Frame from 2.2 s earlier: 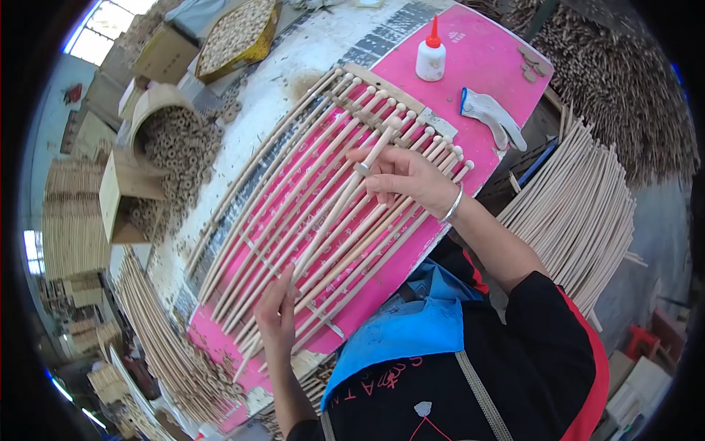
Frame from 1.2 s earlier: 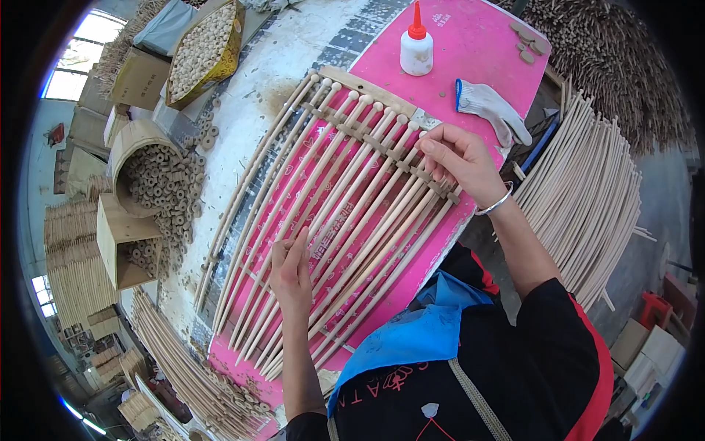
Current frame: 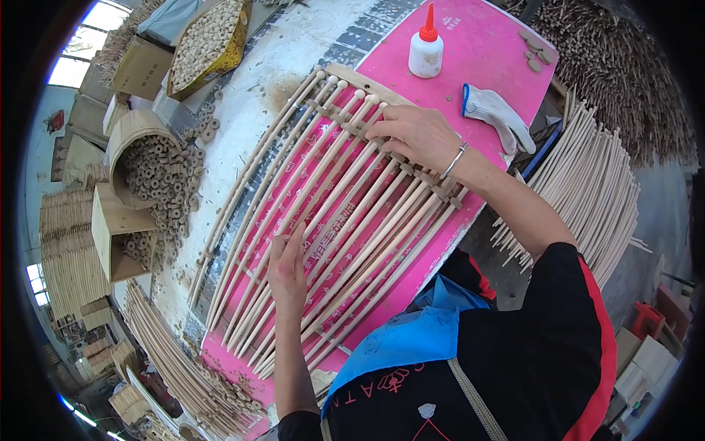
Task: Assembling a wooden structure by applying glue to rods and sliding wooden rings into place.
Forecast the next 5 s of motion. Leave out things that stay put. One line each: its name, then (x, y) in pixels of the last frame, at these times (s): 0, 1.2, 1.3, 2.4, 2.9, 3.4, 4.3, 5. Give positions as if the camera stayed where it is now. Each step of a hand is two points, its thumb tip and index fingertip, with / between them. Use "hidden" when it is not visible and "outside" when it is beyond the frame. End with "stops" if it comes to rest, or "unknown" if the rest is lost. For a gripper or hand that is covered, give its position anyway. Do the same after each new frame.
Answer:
ball-tipped wooden rod: (238, 181) (238, 181) (238, 181) (238, 193) (293, 233) (295, 264) (311, 263) (305, 255)
small brown wooden ring: hidden hidden hidden hidden (243, 330) (274, 308) (330, 219) (324, 207)
left hand: (298, 248)/(299, 224) (254, 243)/(249, 223) (238, 241)/(234, 222) (210, 245)/(209, 233) (250, 345)/(236, 332) (280, 313)/(271, 310) (287, 330)/(280, 320) (277, 318)/(271, 306)
right hand: (383, 148)/(372, 136) (440, 128)/(432, 115) (439, 128)/(431, 115) (367, 176)/(354, 161) (311, 189)/(301, 204) (300, 239)/(294, 251) (326, 221)/(316, 211) (327, 213)/(317, 202)

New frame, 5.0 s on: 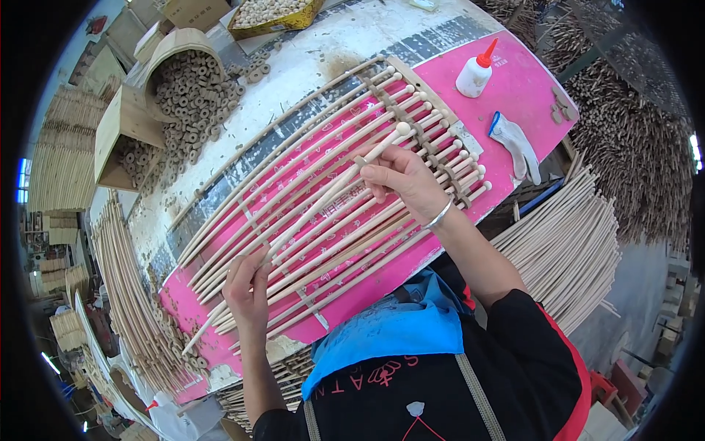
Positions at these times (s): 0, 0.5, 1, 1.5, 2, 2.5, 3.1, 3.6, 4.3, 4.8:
ball-tipped wooden rod: (312, 213) (313, 205) (313, 177) (321, 173) (323, 176) (317, 179) hidden hidden hidden hidden
ball-tipped wooden rod: (257, 136) (257, 136) (257, 136) (257, 136) (257, 136) (263, 142) (291, 167) (322, 229) (339, 211) (326, 222)
small brown wooden ring: (360, 162) (373, 154) (395, 119) (395, 115) (396, 115) hidden hidden hidden hidden hidden
small brown wooden ring: hidden hidden hidden hidden hidden hidden hidden hidden (301, 264) (352, 178)
left hand: (266, 264)/(265, 249) (270, 247)/(269, 232) (296, 197)/(297, 185) (312, 189)/(312, 178) (311, 192)/(312, 178) (240, 165)/(240, 144) (251, 211)/(258, 184) (266, 306)/(249, 286) (294, 280)/(270, 245) (279, 296)/(275, 276)
right hand: (365, 165)/(353, 158) (374, 150)/(369, 158) (455, 128)/(440, 138) (461, 136)/(445, 143) (460, 139)/(446, 144) (458, 139)/(445, 147) (345, 145)/(332, 136) (376, 153)/(365, 169) (304, 269)/(292, 258) (346, 178)/(342, 179)

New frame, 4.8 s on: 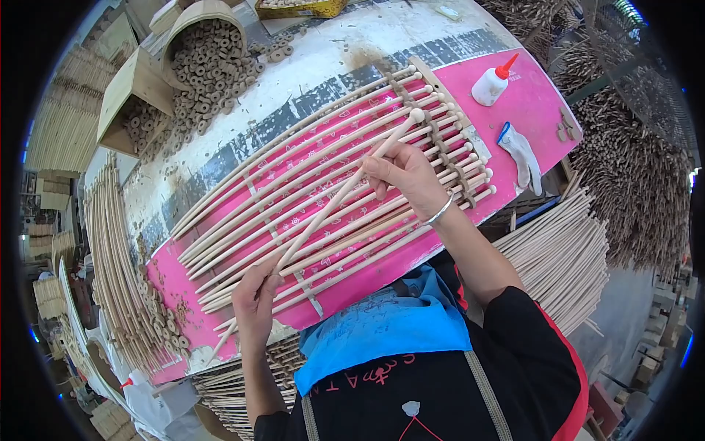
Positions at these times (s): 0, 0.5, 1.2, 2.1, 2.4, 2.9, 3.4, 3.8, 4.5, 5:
ball-tipped wooden rod: (327, 209) (321, 207) (315, 178) hidden hidden hidden hidden hidden hidden hidden
ball-tipped wooden rod: (278, 141) (278, 141) (278, 141) (295, 119) (295, 114) (288, 114) (294, 125) (288, 122) (276, 128) (276, 128)
small brown wooden ring: (368, 163) (368, 153) (383, 126) hidden hidden hidden hidden hidden hidden hidden
left hand: (276, 276)/(275, 255) (270, 268)/(269, 248) (259, 223)/(263, 205) (282, 121)/(287, 111) (281, 120)/(287, 110) (278, 113)/(284, 104) (285, 124)/(290, 114) (283, 127)/(286, 110) (341, 171)/(350, 156) (337, 160)/(343, 146)
right hand: (363, 162)/(357, 163) (368, 159)/(361, 153) (382, 123)/(381, 137) (422, 105)/(412, 114) (403, 66)/(398, 62) (382, 76)/(378, 71) (395, 67)/(392, 61) (421, 77)/(415, 73) (468, 124)/(461, 119) (464, 120)/(456, 115)

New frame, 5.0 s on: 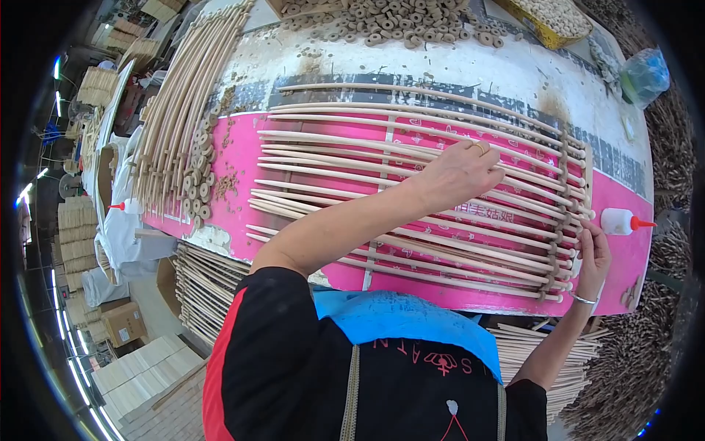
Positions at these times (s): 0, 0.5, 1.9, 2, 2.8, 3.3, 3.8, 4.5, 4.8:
white glue bottle with red nozzle: (619, 222) (619, 222) (620, 230) (621, 224) (375, 55) (356, 65) (352, 66) stops
ball-tipped wooden rod: (432, 93) (427, 87) (438, 81) (433, 79) (384, 82) hidden hidden hidden hidden
left hand: (482, 175)/(496, 170) (475, 98)/(495, 99) (458, 101)/(465, 84) (447, 97)/(451, 78) (451, 107)/(448, 89) (450, 96)/(446, 72) (450, 95)/(448, 73) (454, 99)/(451, 80) (453, 101)/(450, 82)
right hand: (586, 232)/(583, 221) (577, 232)/(573, 222) (607, 232)/(621, 225) (611, 224)/(623, 219) (389, 72)/(393, 40) (369, 71)/(370, 48) (363, 70)/(367, 52) (361, 72)/(368, 55) (363, 75)/(371, 58)

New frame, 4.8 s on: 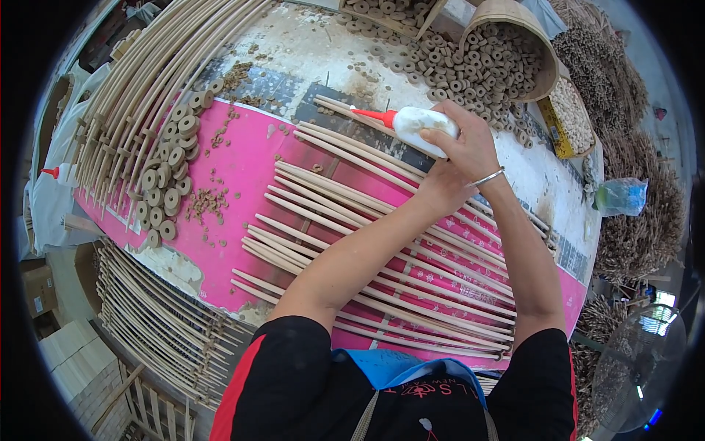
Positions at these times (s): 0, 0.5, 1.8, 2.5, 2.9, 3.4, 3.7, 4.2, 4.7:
white glue bottle with red nozzle: (420, 127) (418, 128) (410, 152) (410, 159) (403, 175) (402, 179) (399, 179) (405, 179) (398, 185)
left hand: (477, 186)/(478, 164) (477, 183)/(478, 164) (473, 185)/(472, 159) (477, 186)/(478, 164) (473, 195)/(476, 174) (466, 211)/(470, 190) (468, 213)/(472, 192) (450, 247)/(457, 221) (434, 252)/(447, 220)
right hand: (426, 135)/(436, 118) (423, 137)/(433, 121) (416, 159)/(422, 143) (413, 166)/(419, 152) (410, 181)/(413, 164) (408, 186)/(410, 169) (406, 187)/(408, 169) (411, 188)/(412, 170) (402, 192)/(405, 173)

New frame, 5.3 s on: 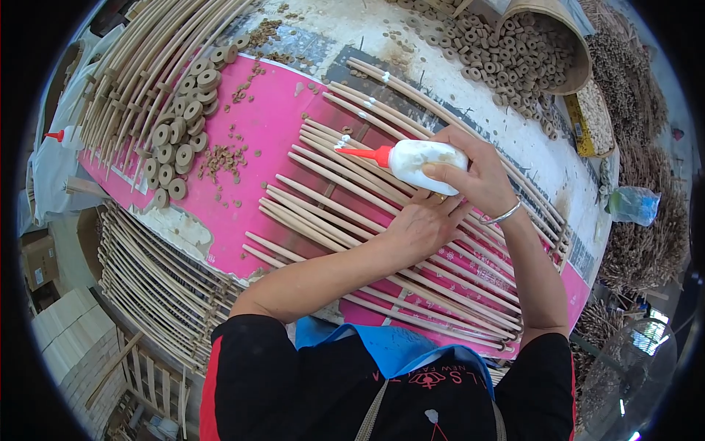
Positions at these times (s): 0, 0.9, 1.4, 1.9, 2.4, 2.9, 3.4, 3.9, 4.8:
white glue bottle with red nozzle: (423, 163) (420, 174) (416, 181) (411, 192) (407, 194) (408, 209) (407, 207) (398, 209) (399, 222)
left hand: (456, 236)/(466, 203) (456, 226)/(461, 204) (449, 226)/(462, 200) (465, 214)/(476, 189) (460, 228)/(474, 202) (371, 274)/(385, 254) (367, 280)/(381, 261) (392, 284)/(408, 252) (396, 285)/(406, 253)
right hand: (429, 173)/(431, 154) (425, 182)/(427, 162) (422, 191)/(423, 168) (421, 201)/(417, 178) (418, 202)/(415, 180) (412, 219)/(414, 195) (409, 217)/(412, 192) (403, 220)/(406, 195) (403, 231)/(405, 205)

